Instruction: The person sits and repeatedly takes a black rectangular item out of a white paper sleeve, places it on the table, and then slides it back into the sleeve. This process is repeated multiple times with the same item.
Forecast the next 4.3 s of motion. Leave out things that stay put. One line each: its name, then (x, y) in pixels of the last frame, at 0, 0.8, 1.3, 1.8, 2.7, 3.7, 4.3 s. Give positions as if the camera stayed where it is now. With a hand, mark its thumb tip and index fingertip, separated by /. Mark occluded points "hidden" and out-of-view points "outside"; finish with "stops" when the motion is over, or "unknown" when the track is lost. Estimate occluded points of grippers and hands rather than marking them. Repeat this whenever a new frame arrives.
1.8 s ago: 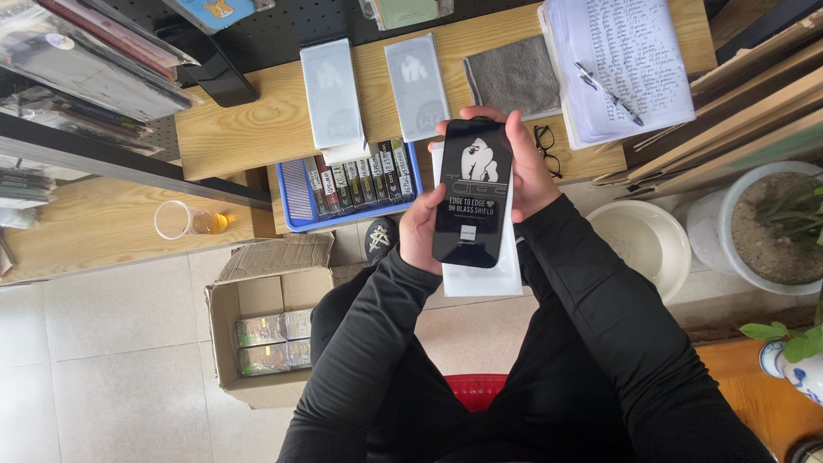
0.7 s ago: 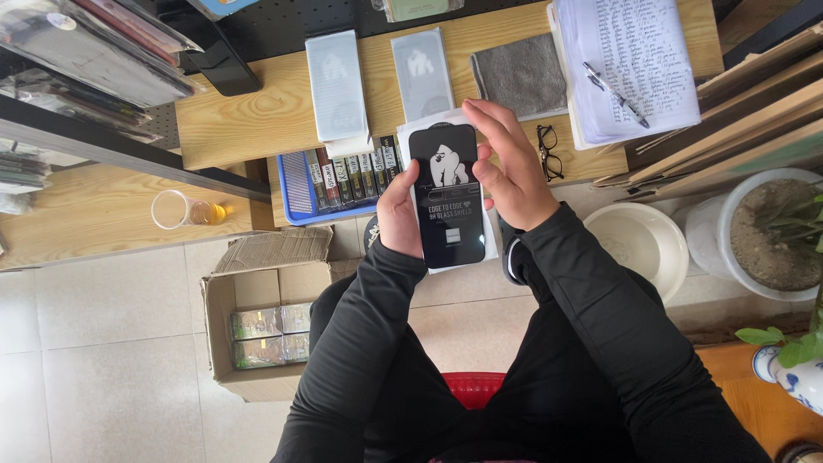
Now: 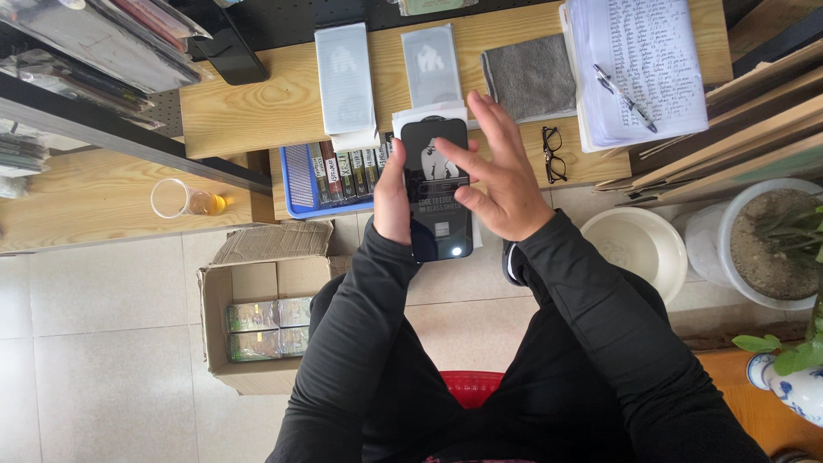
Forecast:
black glass screen protector: (437, 189) (387, 163) (433, 189) (441, 198) (445, 196) (424, 179) (459, 203)
white paper sleeve: (435, 180) (370, 86) (432, 178) (441, 187) (443, 186) (421, 167) (463, 191)
left hand: (406, 135)/(434, 119) (337, 119)/(405, 103) (399, 141)/(437, 128) (413, 146)/(466, 148) (416, 146)/(459, 139) (377, 125)/(446, 121) (442, 152)/(476, 144)
right hand: (462, 194)/(433, 144) (414, 281)/(379, 239) (453, 203)/(423, 159) (482, 172)/(467, 114) (465, 195)/(435, 146) (422, 250)/(391, 209) (469, 192)/(450, 134)

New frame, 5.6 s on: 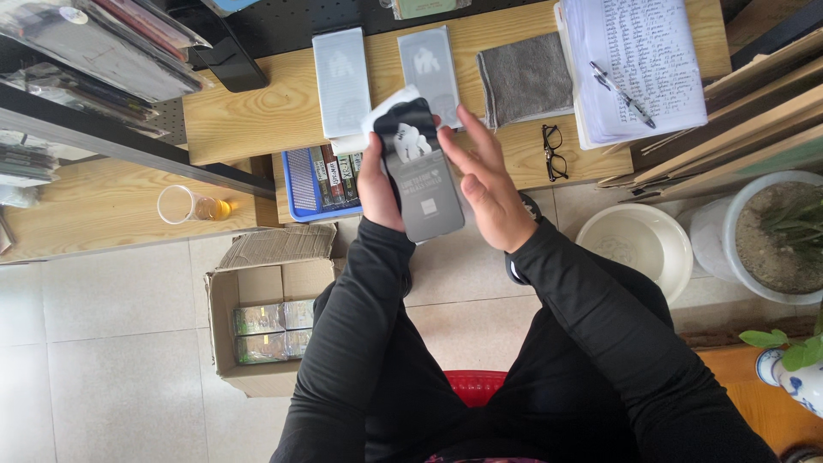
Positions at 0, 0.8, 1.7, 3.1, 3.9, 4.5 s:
black glass screen protector: (419, 170) (359, 150) (365, 149) (454, 204) (460, 181) (506, 172)
white paper sleeve: (393, 103) (356, 152) (368, 157) (430, 187) (444, 157) (438, 177)
left hand: (381, 128)/(418, 113) (303, 132)/(338, 98) (305, 125)/(336, 94) (430, 148)/(438, 102) (489, 185)/(436, 104) (460, 163)/(438, 107)
right hand: (467, 177)/(440, 129) (442, 229)/(404, 184) (443, 218)/(424, 162) (462, 208)/(432, 164) (465, 165)/(466, 113) (558, 114)/(482, 133)

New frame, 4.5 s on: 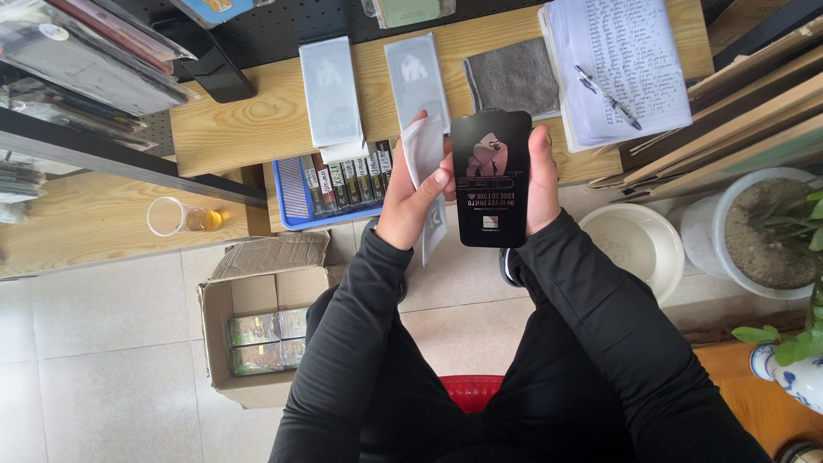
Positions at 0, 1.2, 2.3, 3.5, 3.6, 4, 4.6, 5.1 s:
black glass screen protector: (491, 179) (483, 179) (482, 181) (436, 160) (427, 161) (430, 167) (435, 173) (435, 175)
white paper sleeve: (426, 184) (421, 187) (422, 184) (426, 200) (422, 205) (422, 208) (425, 212) (426, 213)
left hand: (447, 170)/(424, 115) (442, 166)/(420, 118) (441, 163)/(424, 120) (418, 167)/(432, 136) (392, 158)/(441, 133) (386, 172)/(414, 158) (392, 172)/(422, 157) (398, 172)/(431, 162)
right hand: (540, 120)/(467, 140) (536, 120)/(441, 153) (525, 148)/(468, 136) (502, 133)/(490, 98) (504, 130)/(494, 97) (484, 145)/(464, 117) (473, 156)/(446, 144) (470, 152)/(446, 159)

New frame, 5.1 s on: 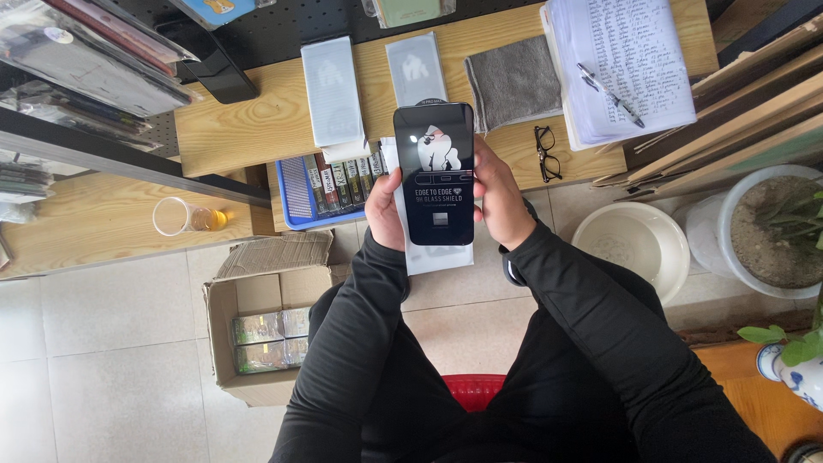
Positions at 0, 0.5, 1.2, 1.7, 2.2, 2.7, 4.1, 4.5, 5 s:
black glass screen protector: (436, 174) (436, 167) (485, 192) (533, 164) (516, 181) (522, 180) (541, 143) (537, 146) (532, 147)
white paper sleeve: (427, 212) (427, 210) (451, 227) (454, 208) (451, 207) (455, 214) (447, 218) (459, 228) (462, 231)
left hand: (399, 171)/(432, 160) (412, 158)/(451, 147) (444, 177)/(468, 181) (452, 172)/(442, 196) (456, 179)/(455, 190) (466, 194)/(466, 177) (460, 188)/(460, 194) (475, 208)/(469, 212) (476, 214)/(474, 218)
right hand: (471, 150)/(447, 158) (476, 144)/(454, 154) (533, 126)/(474, 98) (561, 91)/(499, 81) (515, 121)/(480, 95) (532, 119)/(483, 103) (602, 87)/(553, 53) (594, 86)/(543, 60) (588, 87)/(537, 64)

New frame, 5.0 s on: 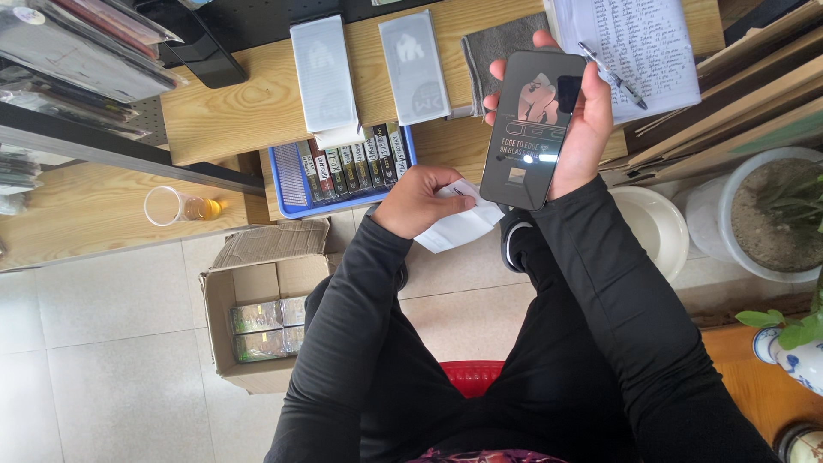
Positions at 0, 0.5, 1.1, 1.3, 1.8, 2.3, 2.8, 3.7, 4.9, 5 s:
black glass screen protector: (531, 130) (519, 135) (463, 173) (450, 198) hidden hidden hidden hidden hidden hidden
white paper sleeve: (459, 219) (478, 229) (461, 210) (450, 203) (439, 198) (443, 195) (446, 182) (427, 146) (462, 196) (451, 180)
left hand: (473, 201)/(471, 204) (492, 200)/(502, 193) (464, 156)/(463, 154) (447, 150)/(445, 153) (431, 141)/(431, 148) (419, 128)/(431, 122) (452, 159)/(447, 151) (402, 126)/(411, 139) (461, 178)/(445, 182) (448, 164)/(433, 167)
right hand: (590, 66)/(537, 41) (574, 71)/(529, 40) (505, 121)/(477, 101) (479, 139)/(455, 127) (447, 165)/(444, 127) (452, 156)/(446, 126) (458, 142)/(457, 125) (420, 177)/(417, 193) (475, 104)/(512, 144) (498, 84)/(525, 133)

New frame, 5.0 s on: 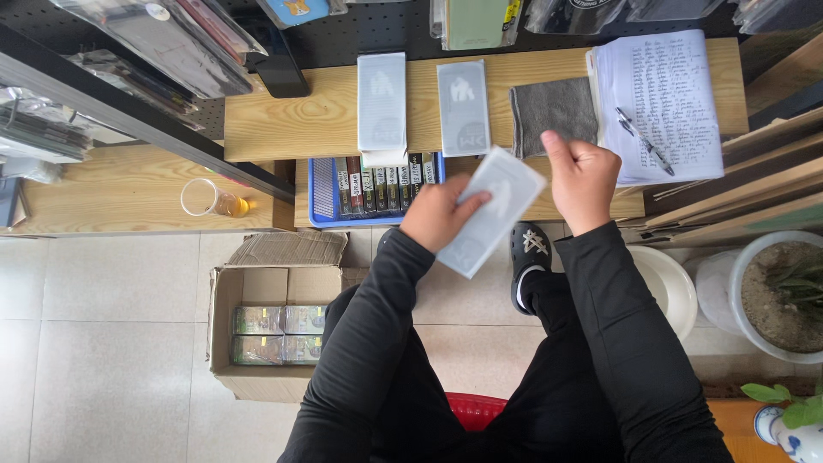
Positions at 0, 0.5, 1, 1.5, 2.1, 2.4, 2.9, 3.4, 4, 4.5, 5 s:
white paper sleeve: (490, 212) (436, 181) (466, 163) (486, 190) (432, 141) (400, 111) (382, 103) stops
left hand: (490, 197)/(474, 198) (401, 134)/(413, 147) (463, 170)/(456, 159) (486, 198)/(484, 179) (431, 150)/(417, 136) (396, 146)/(376, 118) (393, 138)/(375, 114) (409, 141)/(375, 110) stops
right hand: (546, 133)/(565, 179) (445, 218)/(454, 255) (481, 177)/(475, 206) (535, 139)/(529, 149) (461, 190)/(458, 204) (467, 189)/(466, 201) (457, 203)/(455, 210) (457, 208)/(453, 212) (451, 216)/(448, 217) (456, 210)/(452, 209) (474, 154)/(478, 165)

